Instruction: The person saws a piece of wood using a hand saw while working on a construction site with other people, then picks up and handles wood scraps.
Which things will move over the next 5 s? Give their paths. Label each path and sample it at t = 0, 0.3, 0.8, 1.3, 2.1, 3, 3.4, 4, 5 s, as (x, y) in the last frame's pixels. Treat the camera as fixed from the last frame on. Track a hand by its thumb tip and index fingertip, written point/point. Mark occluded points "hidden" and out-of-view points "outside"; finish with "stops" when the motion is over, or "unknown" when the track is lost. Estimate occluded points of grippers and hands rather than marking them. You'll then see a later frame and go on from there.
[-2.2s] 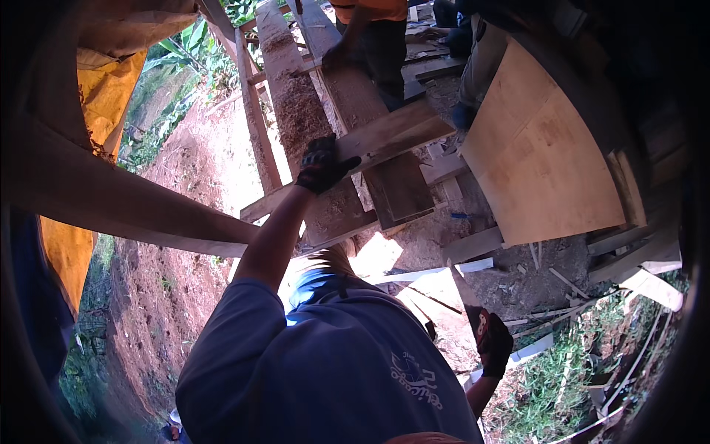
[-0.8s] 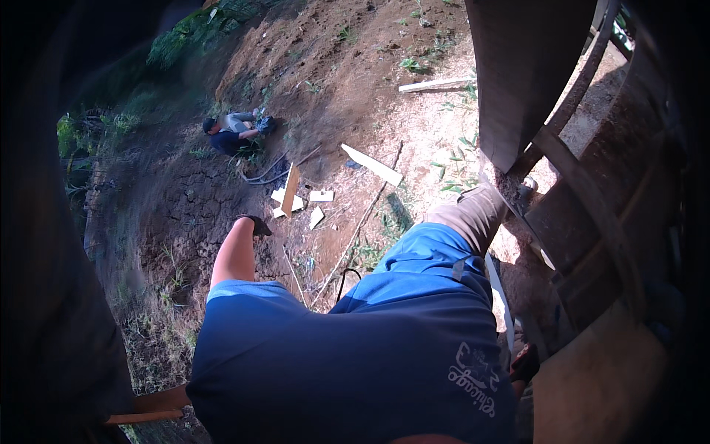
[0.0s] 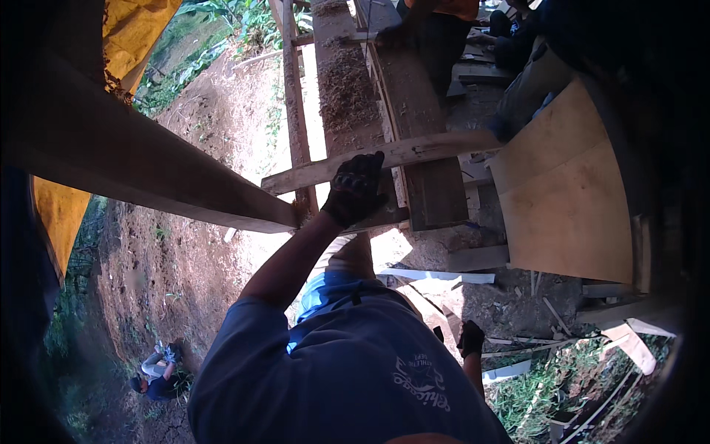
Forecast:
hand saw with red handle: (456, 326) (442, 329) (432, 324) (494, 278) (450, 195) (428, 212) (431, 209) (427, 207) (425, 219)
long wooden plank: (383, 157) (377, 156) (383, 141) (407, 149) (413, 171) (416, 173) stops
left hand: (389, 203)/(381, 166) (357, 184)/(339, 155) (384, 150)/(375, 145) (402, 158)/(390, 134) (401, 189)/(395, 159) (398, 159)/(390, 162) stops
right hand: (463, 325)/(463, 327) (454, 339)/(450, 341) (441, 331)/(437, 332) (490, 307)/(498, 299) (451, 251)/(452, 237) (428, 257)/(438, 228) (436, 257)/(442, 237) (428, 249)/(435, 229) (422, 281)/(430, 254)

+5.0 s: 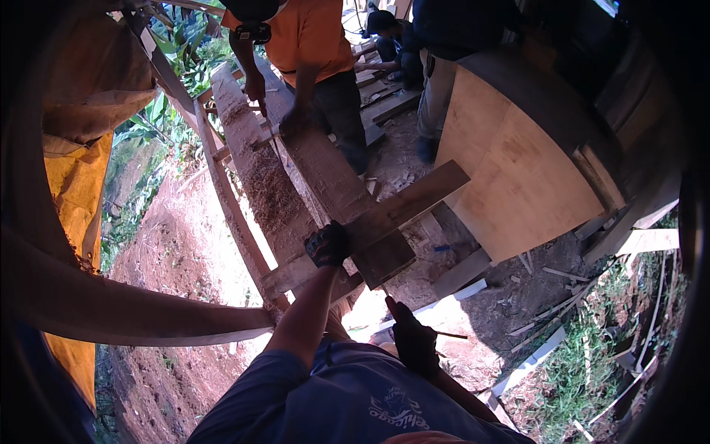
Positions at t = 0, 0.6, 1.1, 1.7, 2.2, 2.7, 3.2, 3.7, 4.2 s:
hand saw with red handle: (375, 272) (370, 274) (378, 282) (381, 287) (374, 267) (375, 260) (370, 271) (358, 256) (360, 255)
long wooden plank: (368, 228) (366, 227) (366, 225) (364, 230) (364, 231) (360, 225) (349, 226) stops
left hand: (336, 223)/(335, 235) (334, 223)/(331, 235) (334, 229)/(330, 229) (337, 226)/(336, 233) (338, 227)/(338, 234) (333, 221)/(335, 233) (320, 225)/(321, 236) (322, 226)/(322, 232) (325, 226)/(324, 232)
right hand: (397, 324)/(392, 299) (394, 320)/(390, 293) (399, 326)/(396, 302) (402, 328)/(397, 303) (392, 300)/(385, 281) (402, 302)/(393, 282) (394, 308)/(390, 290) (381, 288)/(375, 272) (383, 289)/(378, 273)

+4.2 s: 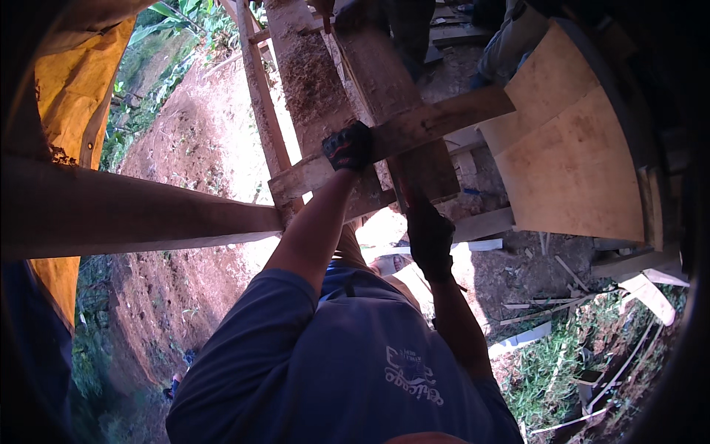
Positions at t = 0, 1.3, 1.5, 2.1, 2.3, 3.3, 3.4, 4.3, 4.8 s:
hand saw with red handle: (399, 172) (395, 155) (410, 172) (533, 230) (506, 242) (501, 258) (497, 253) (492, 213) (443, 195)
long wooden plank: (390, 137) (388, 138) (389, 139) (404, 48) (383, 10) (394, 136) (382, 131) (362, 123) (360, 124)
left hand: (362, 130)/(359, 136) (363, 131)/(359, 139) (360, 126)/(358, 135) outside outside (438, 164)/(450, 139) (405, 158)/(397, 124) (347, 140)/(334, 118) (348, 142)/(332, 113)
right hand: (414, 217)/(415, 197) (420, 205)/(416, 184) (439, 236)/(439, 212) (526, 318)/(539, 303) (512, 325)/(524, 313) (501, 307)/(509, 293) (499, 302)/(504, 284) (500, 285)/(505, 267) (460, 266)/(462, 239)

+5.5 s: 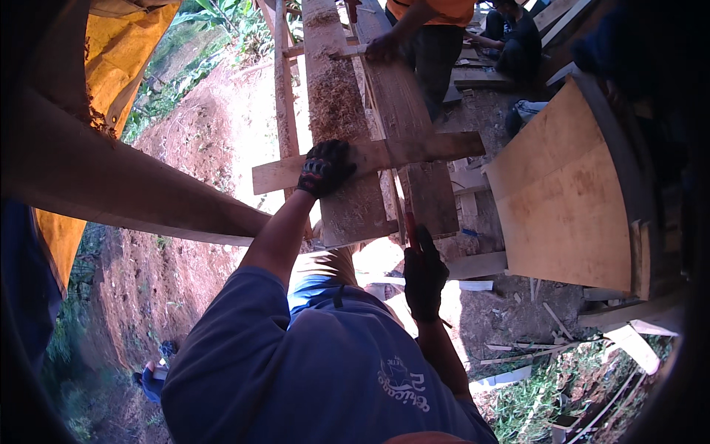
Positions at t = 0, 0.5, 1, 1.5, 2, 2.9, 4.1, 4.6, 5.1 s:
hand saw with red handle: (404, 194) (396, 182) (391, 187) (400, 207) (394, 195) (397, 199) (396, 200) (399, 209) (399, 205)
left hand: (351, 166)/(345, 144) (354, 145)/(345, 145) (360, 143)/(354, 141) (366, 144)/(364, 142) (369, 145)/(366, 141) (364, 147)/(362, 142) stops
right hand: (412, 254)/(412, 245) (402, 226)/(410, 206) (405, 243)/(408, 230) (405, 261)/(405, 249) (406, 242)/(405, 236) (408, 250)/(407, 240) (408, 250)/(410, 226) (409, 264)/(414, 240) (407, 255)/(412, 228)

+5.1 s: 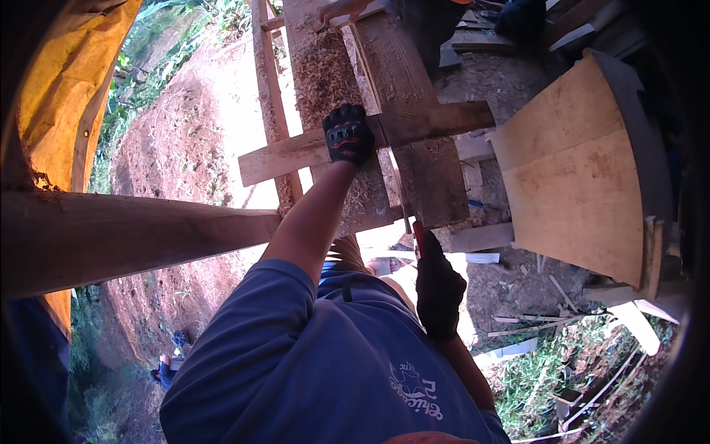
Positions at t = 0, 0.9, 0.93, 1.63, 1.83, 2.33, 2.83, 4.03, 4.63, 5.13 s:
hand saw with red handle: (405, 194) (398, 180) (401, 178) (390, 146) (394, 152) (394, 137) (405, 190) (403, 181) (394, 179) (405, 188)
left hand: (361, 124)/(359, 115) (361, 123)/(358, 115) (360, 123)/(358, 115) (365, 123)/(363, 114) (366, 124)/(363, 113) (365, 124)/(364, 117) (360, 119)/(358, 113) (364, 127)/(362, 119) (355, 123)/(351, 115) (347, 125)/(344, 117)
right hand: (416, 250)/(421, 220) (425, 228)/(423, 201) (427, 227)/(426, 201) (407, 183)/(410, 159) (409, 201)/(415, 174) (407, 177)/(412, 151) (421, 253)/(426, 220) (419, 239)/(423, 215) (403, 240)/(407, 220) (401, 249)/(414, 220)

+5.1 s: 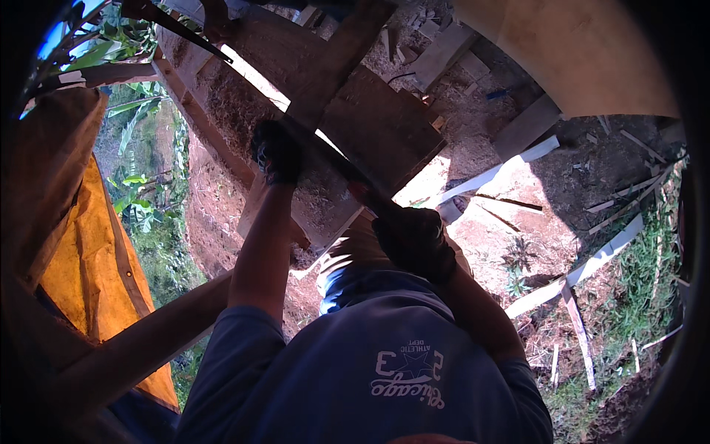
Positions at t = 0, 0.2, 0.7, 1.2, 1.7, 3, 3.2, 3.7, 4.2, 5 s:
hand saw with red handle: (338, 164) (375, 195) (335, 174) (356, 181) (367, 187) (361, 190) (329, 157) (348, 172) (346, 181) (285, 179)
left hand: (286, 130)/(279, 125) (281, 129)/(275, 126) (285, 122)/(280, 121) (285, 116)/(283, 115) (286, 116)/(284, 118) (286, 120)/(281, 117) (286, 120)/(283, 117) (289, 122)/(284, 120) (290, 122)/(287, 117) (292, 119)/(290, 112)
right hand: (383, 226)/(368, 192) (417, 261)/(404, 231) (385, 252)/(371, 213) (403, 243)/(384, 214) (408, 246)/(392, 216) (393, 237)/(380, 204) (384, 226)/(371, 196) (400, 240)/(389, 221) (387, 241)/(369, 210) (337, 230)/(326, 202)

